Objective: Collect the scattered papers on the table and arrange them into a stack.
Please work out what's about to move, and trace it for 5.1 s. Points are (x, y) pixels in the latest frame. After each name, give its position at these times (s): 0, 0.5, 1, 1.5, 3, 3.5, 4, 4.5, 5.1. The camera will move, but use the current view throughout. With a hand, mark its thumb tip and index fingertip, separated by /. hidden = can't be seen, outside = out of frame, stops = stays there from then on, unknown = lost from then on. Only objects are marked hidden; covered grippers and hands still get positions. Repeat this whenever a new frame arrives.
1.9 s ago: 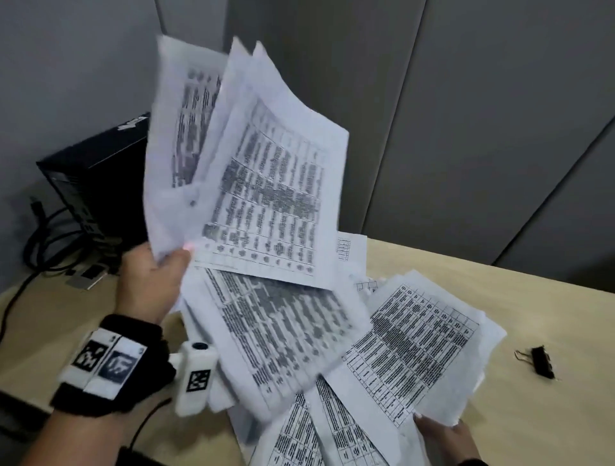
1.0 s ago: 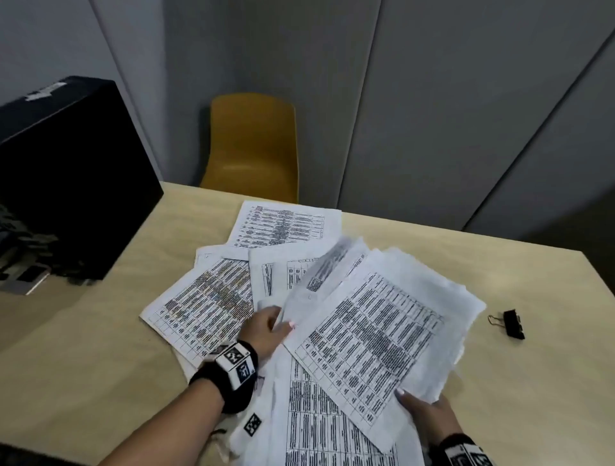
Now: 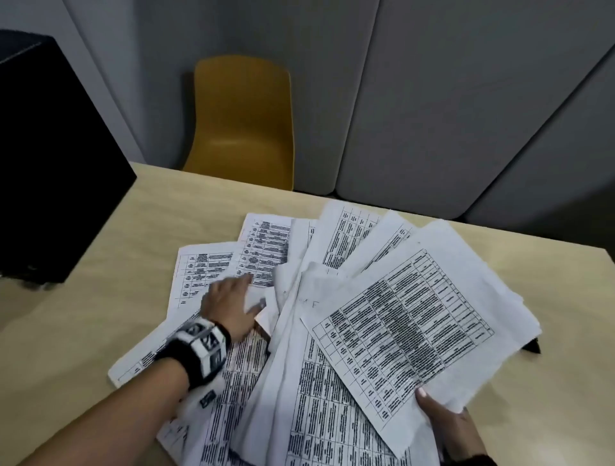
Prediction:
stack of printed papers: (380, 341) (383, 339) (373, 354) (373, 359) (370, 357) (365, 357) (416, 350) (339, 370) (345, 352)
loose bunch of printed sheets: (235, 336) (249, 314) (224, 348) (223, 354) (224, 339) (156, 298) (256, 295) (310, 375) hidden
left hand: (258, 302)/(248, 271) (239, 259)/(239, 264) (190, 328)/(167, 318) (199, 346)/(134, 323) (199, 319)/(197, 324) (82, 287)/(80, 295) (184, 275)/(180, 270) (256, 346)/(246, 340) (180, 305)/(131, 299)
right hand: (411, 382)/(412, 373) (405, 384)/(415, 383) (410, 391)/(411, 378) (417, 393)/(422, 403) (409, 392)/(409, 381) (406, 395)/(407, 383) (402, 398)/(405, 388) (414, 381)/(407, 378) (399, 406)/(405, 394)

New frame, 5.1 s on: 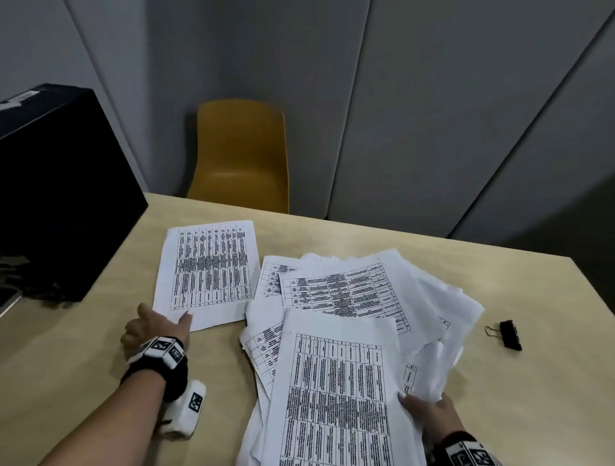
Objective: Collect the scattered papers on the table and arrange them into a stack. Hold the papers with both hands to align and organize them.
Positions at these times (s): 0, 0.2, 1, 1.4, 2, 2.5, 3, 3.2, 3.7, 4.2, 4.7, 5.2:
stack of printed papers: (346, 356) (347, 355) (346, 360) (346, 365) (355, 354) (347, 367) (334, 367) (340, 372) (356, 360) (342, 362) (368, 235) (361, 292)
single printed sheet: (209, 272) (213, 271) (310, 320) (339, 362) (349, 369) (338, 378) (320, 376) (328, 383) (351, 379) (337, 386) hidden hidden
left hand: (192, 318)/(147, 313) (194, 322)/(164, 316) (262, 368)/(263, 352) (279, 405)/(282, 394) (250, 334)/(247, 320) (264, 359)/(265, 357) (236, 369)/(243, 357) (249, 373)/(260, 361) (268, 350)/(235, 319) (273, 387)/(268, 358) (263, 306)/(249, 280) (268, 347)/(254, 327)
right hand: (398, 401)/(403, 392) (396, 400)/(403, 390) (396, 401)/(404, 391) (407, 369)/(400, 372) (393, 412)/(399, 393) (404, 409)/(394, 393) (398, 409)/(383, 396) (390, 396)/(382, 392) (397, 412)/(402, 396) (388, 417)/(403, 434) (408, 321)/(399, 326) (400, 373)/(408, 349)

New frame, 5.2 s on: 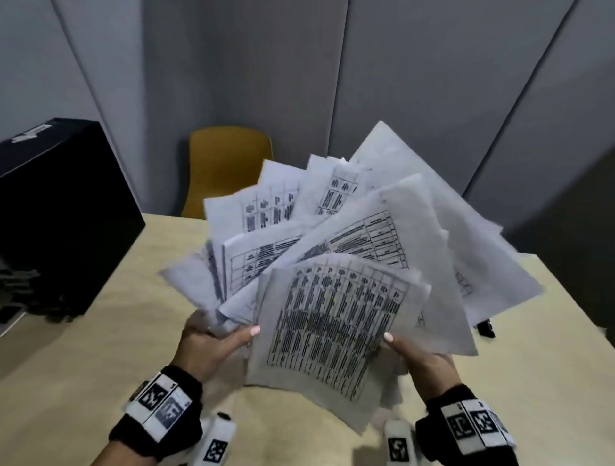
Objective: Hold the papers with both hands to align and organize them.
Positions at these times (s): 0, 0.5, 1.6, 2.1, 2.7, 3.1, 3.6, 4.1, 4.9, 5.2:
stack of printed papers: (341, 279) (335, 247) (330, 282) (339, 291) (330, 293) (331, 301) (327, 297) (318, 298) (311, 295) (318, 310)
left hand: (263, 328)/(250, 315) (258, 303)/(249, 290) (239, 314)/(249, 286) (269, 312)/(263, 281) (261, 305)/(250, 295) (269, 313)/(254, 288) (262, 322)/(251, 281) (258, 299)/(255, 280) (267, 300)/(255, 266) (270, 305)/(260, 262)
right hand: (377, 344)/(386, 330) (386, 325)/(396, 313) (376, 331)/(386, 319) (378, 329)/(384, 318) (381, 330)/(391, 318) (374, 326)/(385, 310) (372, 335)/(381, 308) (358, 326)/(364, 307) (362, 325)/(365, 307) (362, 332)/(371, 310)

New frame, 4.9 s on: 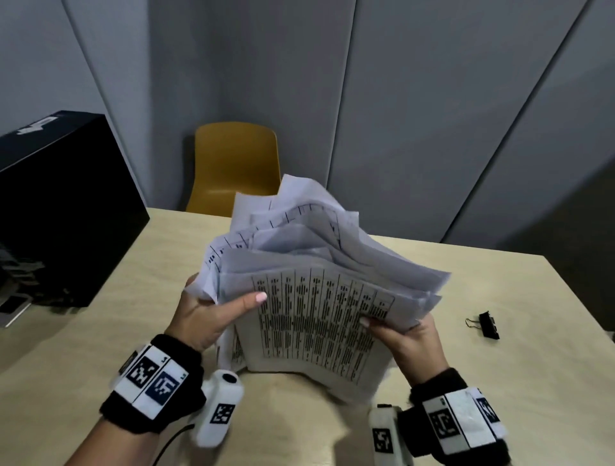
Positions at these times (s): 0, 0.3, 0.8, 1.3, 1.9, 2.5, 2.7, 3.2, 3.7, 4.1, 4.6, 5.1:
stack of printed papers: (312, 293) (319, 309) (335, 307) (334, 306) (348, 308) (348, 311) (345, 313) (342, 322) (335, 315) (326, 284) (315, 301) (311, 300)
left hand: (268, 297)/(256, 263) (270, 303)/(262, 259) (213, 308)/(210, 298) (221, 289)/(213, 295) (201, 270)/(202, 242) (218, 269)/(222, 271) (227, 244)/(230, 239) (273, 223)/(289, 216) (269, 331)/(255, 270) (277, 298)/(262, 253) (263, 317)/(258, 281) (248, 300)/(245, 275)
right hand: (363, 325)/(366, 307) (363, 332)/(373, 310) (388, 323)/(381, 306) (380, 318)/(379, 308) (393, 314)/(402, 324) (397, 323)/(399, 320) (391, 319)/(394, 311) (385, 320)/(391, 306) (389, 321)/(397, 305) (384, 337)/(395, 307) (371, 337)/(395, 294) (391, 336)/(404, 301)

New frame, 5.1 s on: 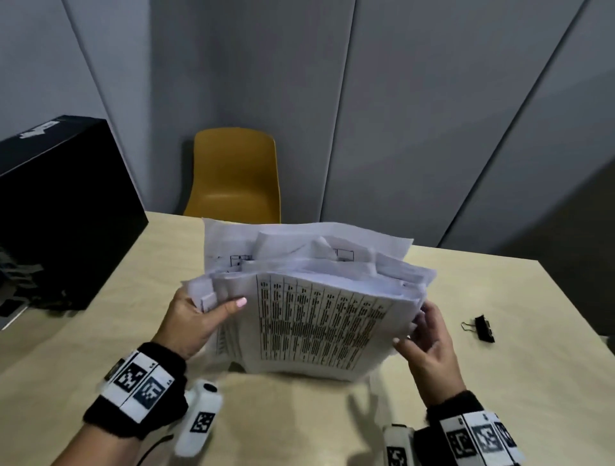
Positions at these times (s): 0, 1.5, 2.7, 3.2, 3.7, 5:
stack of printed papers: (309, 303) (303, 311) (310, 311) (311, 318) (315, 283) (297, 283)
left hand: (248, 302)/(245, 278) (239, 300)/(246, 293) (235, 296)/(238, 289) (236, 290)/(241, 270) (263, 300)/(247, 269) (253, 282)/(251, 273)
right hand: (388, 339)/(400, 304) (385, 352)/(446, 308) (396, 369)/(397, 289) unknown

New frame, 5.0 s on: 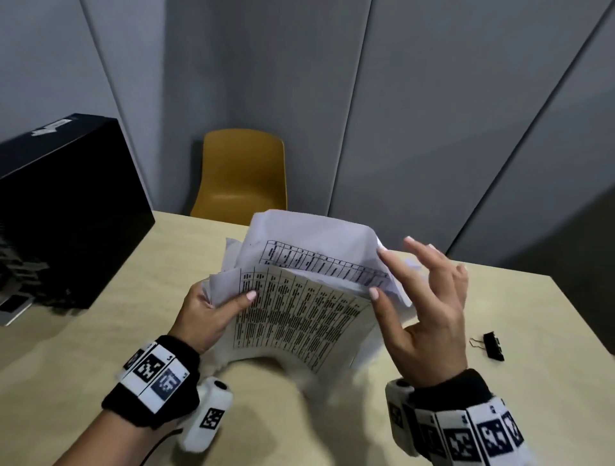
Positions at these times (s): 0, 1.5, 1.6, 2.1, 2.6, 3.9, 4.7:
stack of printed papers: (303, 298) (319, 316) (323, 315) (317, 312) (323, 308) (310, 312) (302, 319)
left hand: (257, 294)/(256, 283) (231, 323)/(230, 279) (224, 321)/(224, 296) (221, 260)/(225, 256) (249, 342)/(208, 238) (262, 315)/(261, 288) (254, 299)/(254, 288)
right hand: (376, 283)/(393, 241) (378, 315)/(383, 310) (378, 313)/(383, 308) (376, 316)/(381, 306) (383, 312)/(385, 310) (375, 243)/(387, 209) (395, 283)/(404, 240)

